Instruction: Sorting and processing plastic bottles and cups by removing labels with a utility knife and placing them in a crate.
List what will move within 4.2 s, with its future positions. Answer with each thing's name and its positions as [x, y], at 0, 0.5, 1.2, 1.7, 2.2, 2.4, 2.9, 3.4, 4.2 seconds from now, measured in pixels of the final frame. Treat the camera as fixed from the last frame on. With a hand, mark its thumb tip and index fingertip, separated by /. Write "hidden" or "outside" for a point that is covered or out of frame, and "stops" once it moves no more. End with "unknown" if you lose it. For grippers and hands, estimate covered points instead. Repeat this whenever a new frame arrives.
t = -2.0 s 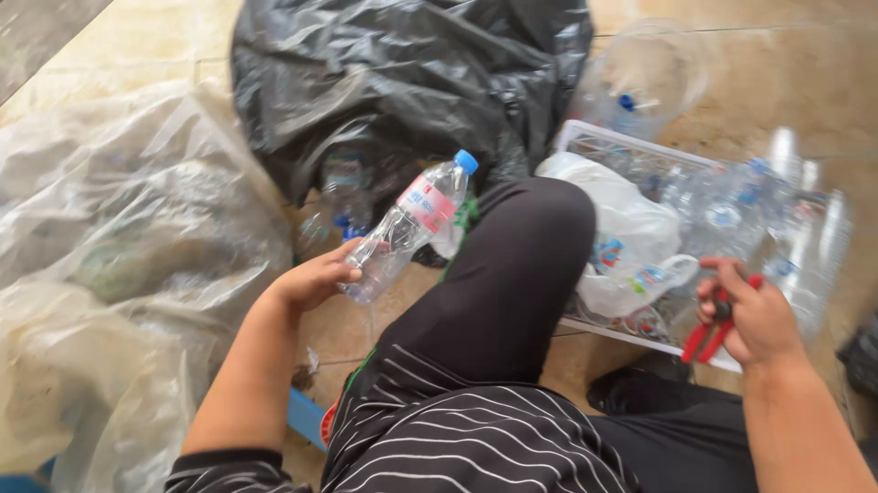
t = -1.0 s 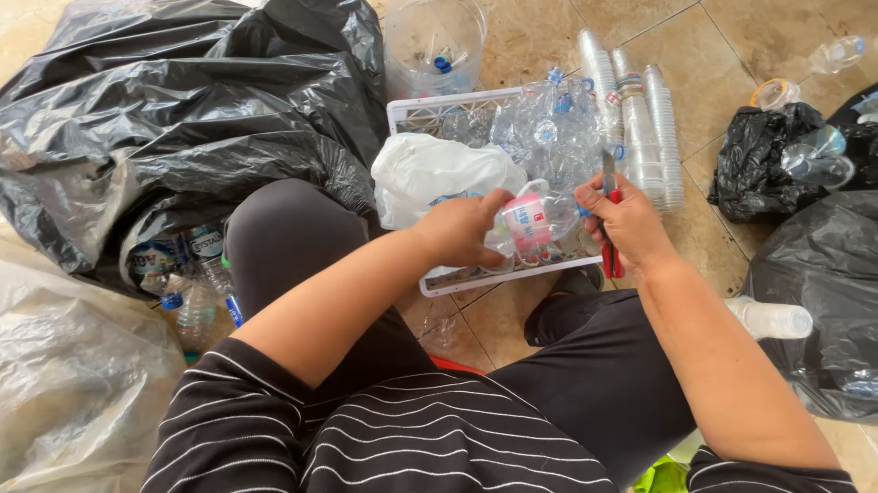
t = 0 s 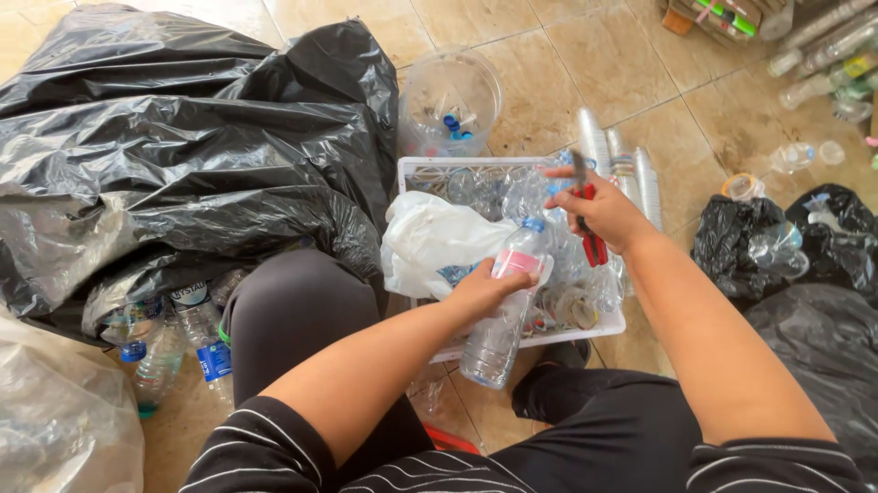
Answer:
red utility knife: [587, 212] [547, 116] [557, 311] [553, 312] [552, 321] [543, 328] [546, 296] [581, 298] [642, 296]
small clear plastic bottle: [505, 301] [504, 279] [517, 256] [516, 252] [512, 246] [499, 232] [512, 255] [553, 255] [635, 241]
light blue bottle cap: [556, 192] [466, 118] stops
pink bottle label: [517, 268] [508, 249] [518, 237] [520, 234] [516, 231] [500, 214] [499, 228] [500, 214] [493, 275]
left hand: [542, 282]/[513, 272] [514, 254]/[504, 243] [517, 235]/[512, 218] [522, 241]/[513, 216] [515, 234]/[506, 212] [495, 211]/[489, 196] [489, 219]/[485, 212] [496, 218]/[484, 210] [498, 280]/[485, 270]
right hand: [554, 202]/[551, 181] [534, 59]/[533, 69] [566, 275]/[549, 247] [563, 269]/[548, 245] [554, 279]/[539, 251] [540, 287]/[530, 256] [508, 288]/[541, 258] [542, 280]/[555, 255] [646, 251]/[638, 242]

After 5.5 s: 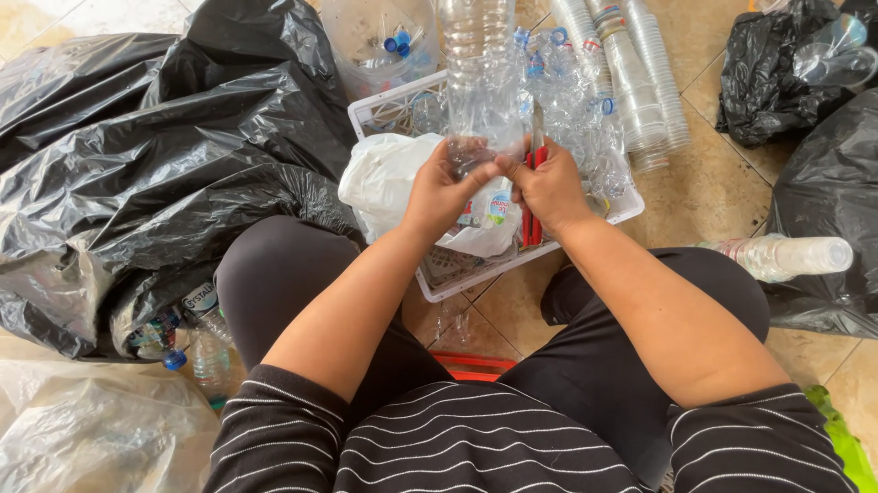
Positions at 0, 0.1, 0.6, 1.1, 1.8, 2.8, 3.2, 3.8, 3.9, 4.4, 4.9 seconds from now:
red utility knife: [534, 178] [537, 173] [531, 177] [537, 180] [539, 174] [542, 171] [542, 172] [533, 176] [530, 177] [525, 178] [506, 180]
small clear plastic bottle: [483, 79] [483, 79] [481, 78] [478, 87] [465, 101] [489, 139] [481, 156] [477, 168] [477, 172] [472, 182] [455, 196]
left hand: [502, 178]/[481, 145] [503, 180]/[481, 144] [483, 156]/[475, 153] [479, 154]/[467, 127] [481, 166]/[472, 142] [486, 170]/[483, 161] [479, 166]/[472, 155] [480, 165]/[469, 148] [479, 165]/[468, 152] [479, 179]/[457, 152] [459, 165]/[449, 163]
right hand: [493, 156]/[511, 163] [497, 151]/[515, 159] [491, 156]/[509, 167] [497, 157]/[508, 159] [491, 161]/[503, 159] [499, 168]/[516, 161] [498, 170]/[508, 156] [488, 172]/[505, 171] [487, 173]/[506, 174] [480, 175]/[492, 157] [468, 180]/[479, 178]

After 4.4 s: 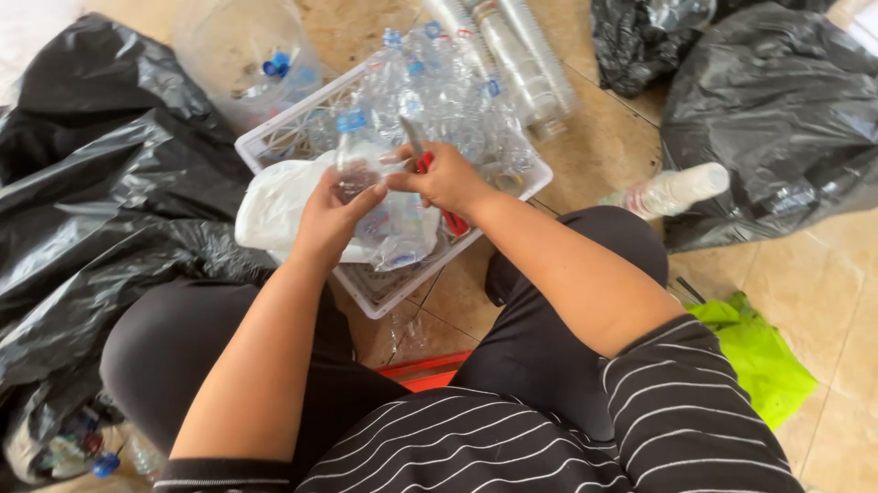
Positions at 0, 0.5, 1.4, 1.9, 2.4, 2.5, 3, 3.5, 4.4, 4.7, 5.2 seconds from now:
red utility knife: [431, 175] [412, 183] [415, 173] [401, 174] [410, 180] [405, 178] [417, 174] [410, 174] [402, 193] [412, 189] [431, 212]
small clear plastic bottle: [380, 192] [366, 210] [378, 228] [378, 245] [361, 216] [364, 216] [366, 204] [371, 217] [354, 207] [366, 202] [379, 205]
left hand: [384, 188]/[359, 165] [362, 178]/[352, 179] [364, 182]/[356, 176] [369, 188]/[357, 204] [350, 187]/[345, 186] [350, 187]/[344, 186] [347, 190]/[336, 191] [344, 197]/[333, 196] [350, 191]/[339, 190] [357, 189]/[347, 186] [383, 208]/[372, 205]
right hand: [386, 183]/[395, 163] [373, 191]/[385, 186] [376, 182]/[386, 175] [369, 191]/[377, 184] [364, 186]/[375, 177] [367, 182]/[377, 179] [374, 173]/[385, 171] [374, 181]/[382, 182] [362, 201]/[374, 197] [374, 191]/[383, 193] [390, 204]/[398, 205]

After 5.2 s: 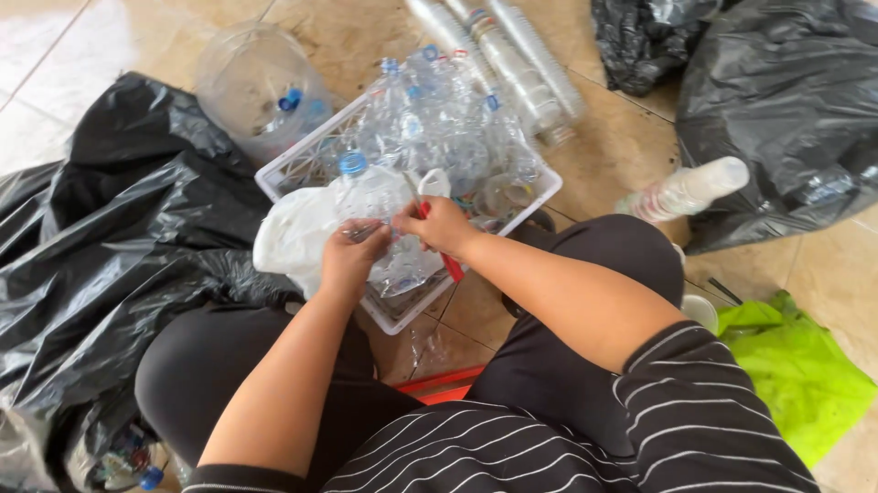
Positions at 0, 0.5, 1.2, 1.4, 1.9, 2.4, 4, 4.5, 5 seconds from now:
red utility knife: [434, 230] [452, 223] [449, 231] [448, 233] [460, 224] [458, 233] hidden hidden [436, 130]
small clear plastic bottle: [383, 226] [405, 199] [400, 196] [393, 195] [403, 169] [395, 172] hidden hidden [363, 125]
left hand: [387, 229]/[377, 226] [407, 233]/[393, 221] [404, 227]/[396, 225] [399, 224]/[392, 221] [411, 232]/[399, 228] [411, 233]/[400, 229] [386, 171]/[370, 163] unknown
right hand: [393, 225]/[401, 225] [412, 204]/[425, 207] [408, 226]/[419, 225] [408, 226]/[418, 226] [417, 205]/[428, 210] [421, 220]/[432, 223] unknown

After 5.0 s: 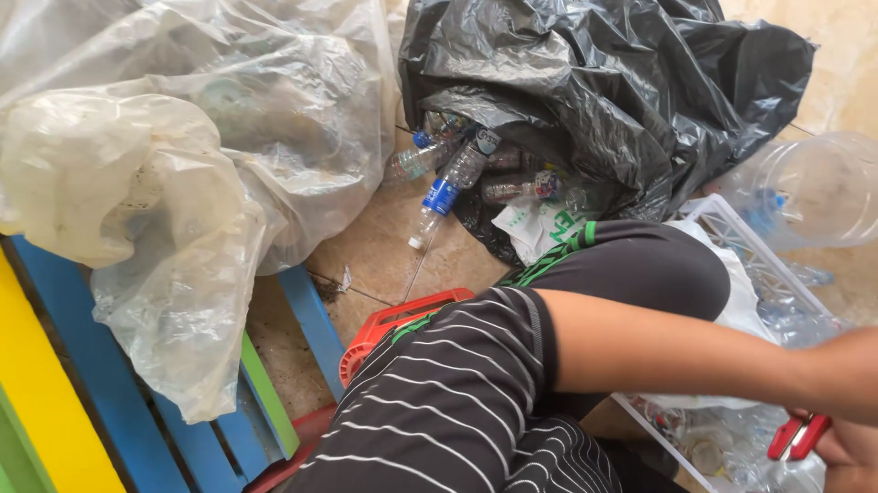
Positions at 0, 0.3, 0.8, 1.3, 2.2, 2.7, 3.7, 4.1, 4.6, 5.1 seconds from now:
red utility knife: [803, 433] [813, 467] [803, 474] [794, 482] [776, 452] outside outside [876, 450] outside [794, 465]
large clear Aqua bottle: [439, 126] [439, 126] [439, 126] [453, 135] [527, 154] outside outside [760, 452] [816, 419] [870, 428]
dark blue bottle cap: [420, 138] [420, 138] [420, 138] [433, 145] [440, 85] [689, 342] outside outside hidden hidden
blue Aqua bottle label: hidden hidden hidden [452, 136] [476, 116] outside outside [737, 414] [784, 383] [807, 383]
left hand: outside/[870, 388] [611, 210]/[617, 199] [450, 192]/[445, 184] [438, 166]/[411, 137] [417, 96]/[403, 50] outside outside/[759, 480] [740, 443]/[702, 382] [808, 422]/[759, 356] [829, 411]/[798, 340]
right hand: outside/[867, 384] [815, 431]/[801, 415] [804, 441]/[789, 423] [795, 451]/[781, 433] [805, 414]/[793, 394] outside outside [866, 402]/[861, 399] outside [848, 443]/[851, 418]

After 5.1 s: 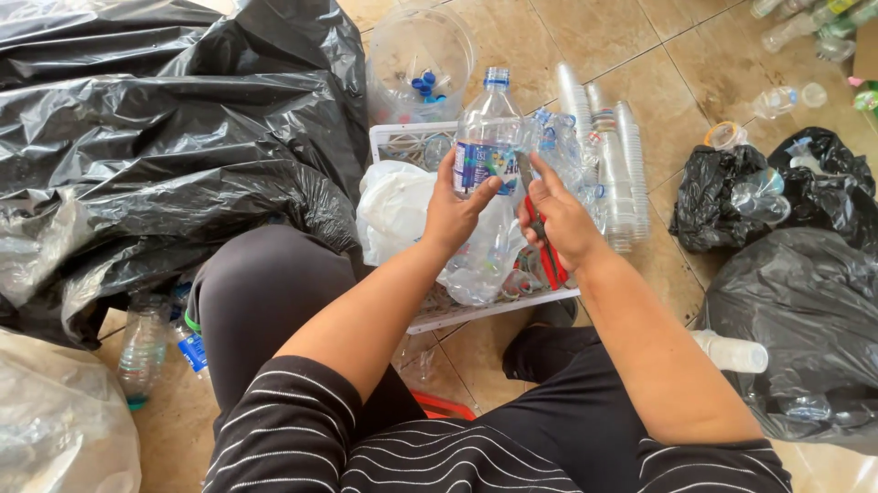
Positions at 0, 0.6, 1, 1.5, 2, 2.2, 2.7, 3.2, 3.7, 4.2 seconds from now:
red utility knife: [539, 222] [520, 231] [520, 219] [563, 226] [547, 233] [549, 237] [576, 223] [572, 232] [627, 230] [626, 233]
large clear Aqua bottle: [484, 189] [477, 193] [483, 201] [489, 200] [500, 193] [508, 197] [530, 192] [537, 193] [592, 189] [590, 196]
blue Aqua bottle label: [487, 168] [482, 165] [490, 164] [520, 163] [508, 152] [513, 161] [529, 173] [501, 181] [461, 233] [432, 232]
left hand: [505, 176]/[461, 146] [475, 166]/[450, 149] [465, 160]/[453, 160] [481, 173]/[477, 160] [480, 164]/[476, 161] [477, 168]/[470, 179] [500, 172]/[501, 144] [466, 188]/[479, 166] [444, 242]/[450, 226] [510, 211]/[502, 211]
right hand: [536, 179]/[532, 155] [522, 233]/[519, 205] [520, 221]/[523, 188] [577, 189]/[569, 171] [509, 219]/[534, 187] [504, 225]/[536, 188] [528, 222]/[548, 184] [531, 211]/[552, 194] [619, 176]/[619, 187] [619, 183]/[620, 185]

